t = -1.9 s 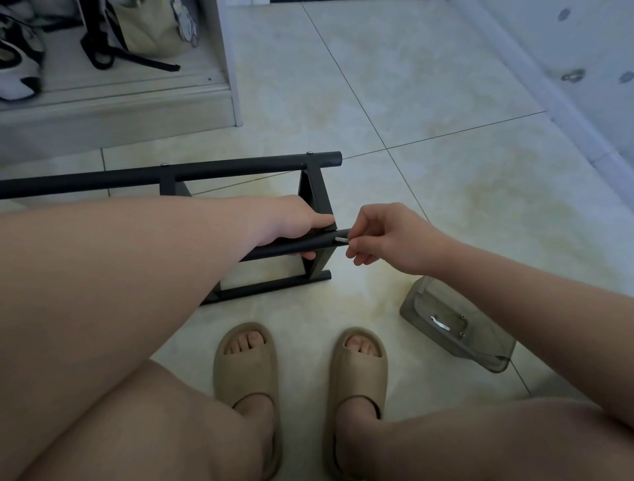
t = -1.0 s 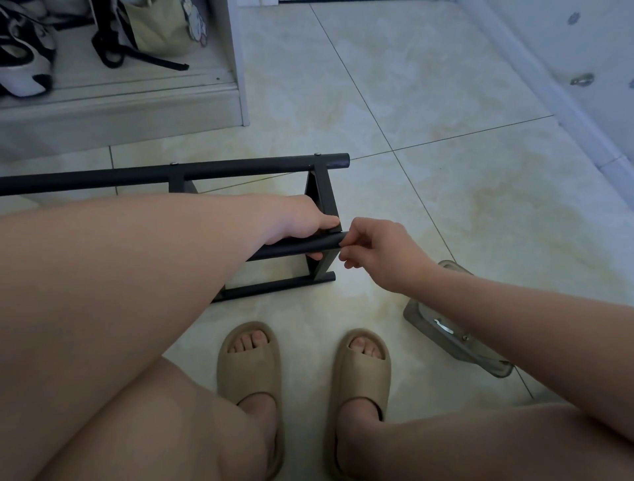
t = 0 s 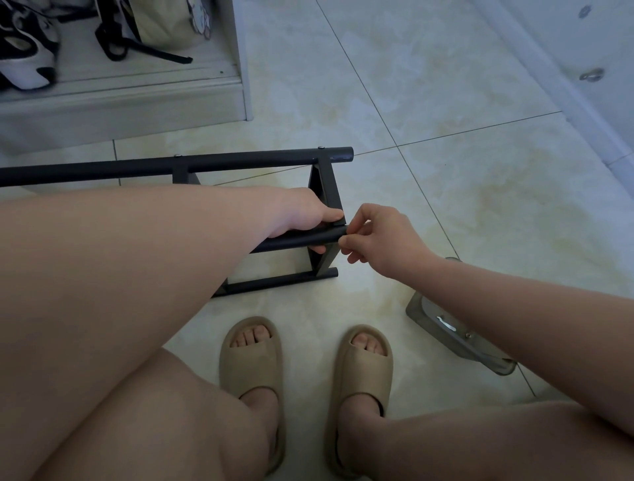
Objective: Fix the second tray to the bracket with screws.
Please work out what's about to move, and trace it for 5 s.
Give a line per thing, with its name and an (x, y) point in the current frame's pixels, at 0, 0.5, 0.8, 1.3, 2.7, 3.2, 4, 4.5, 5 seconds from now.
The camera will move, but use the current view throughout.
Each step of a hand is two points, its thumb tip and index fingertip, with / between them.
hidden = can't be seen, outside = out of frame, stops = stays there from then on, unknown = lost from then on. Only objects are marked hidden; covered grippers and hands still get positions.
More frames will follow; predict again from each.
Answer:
black metal rack with trays: (185, 180) (184, 178) (185, 179) (186, 178) (186, 177) (186, 178) (328, 209) stops
left hand: (341, 213)/(334, 231) (340, 215)/(335, 233) (340, 214)/(336, 233) (341, 209)/(333, 229) (343, 209)/(335, 226) (336, 211)/(331, 231) (459, 279)/(452, 241) (435, 296)/(418, 275) (427, 296)/(422, 295)
right hand: (345, 242)/(353, 240) (344, 239)/(352, 248) (345, 239)/(351, 250) (344, 234)/(346, 252) (343, 232)/(344, 256) (347, 229)/(360, 248) (485, 310)/(493, 263) (470, 326)/(460, 304) (481, 330)/(476, 326)

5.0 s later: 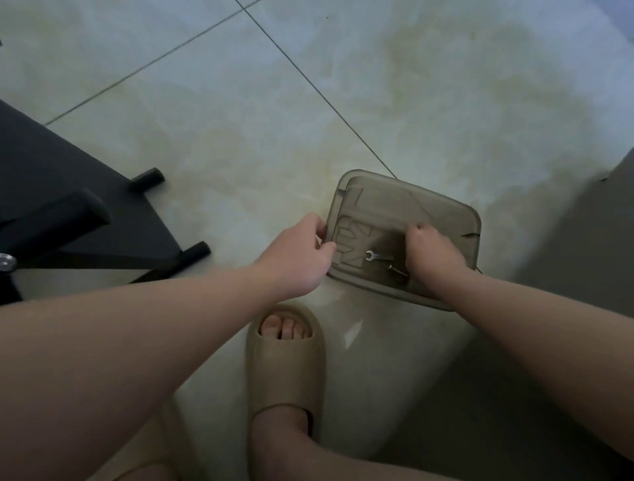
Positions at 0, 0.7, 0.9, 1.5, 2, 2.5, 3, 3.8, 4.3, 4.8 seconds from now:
black metal rack with trays: (54, 198) (54, 198) (54, 198) (54, 198) outside outside outside outside outside outside
small metal nut: hidden (389, 230) (370, 197) hidden hidden hidden hidden outside outside hidden
left hand: (331, 240)/(325, 241) (319, 235)/(304, 241) (277, 226)/(270, 251) unknown
right hand: (422, 248)/(416, 244) (390, 232)/(393, 229) (368, 196)/(368, 190) unknown

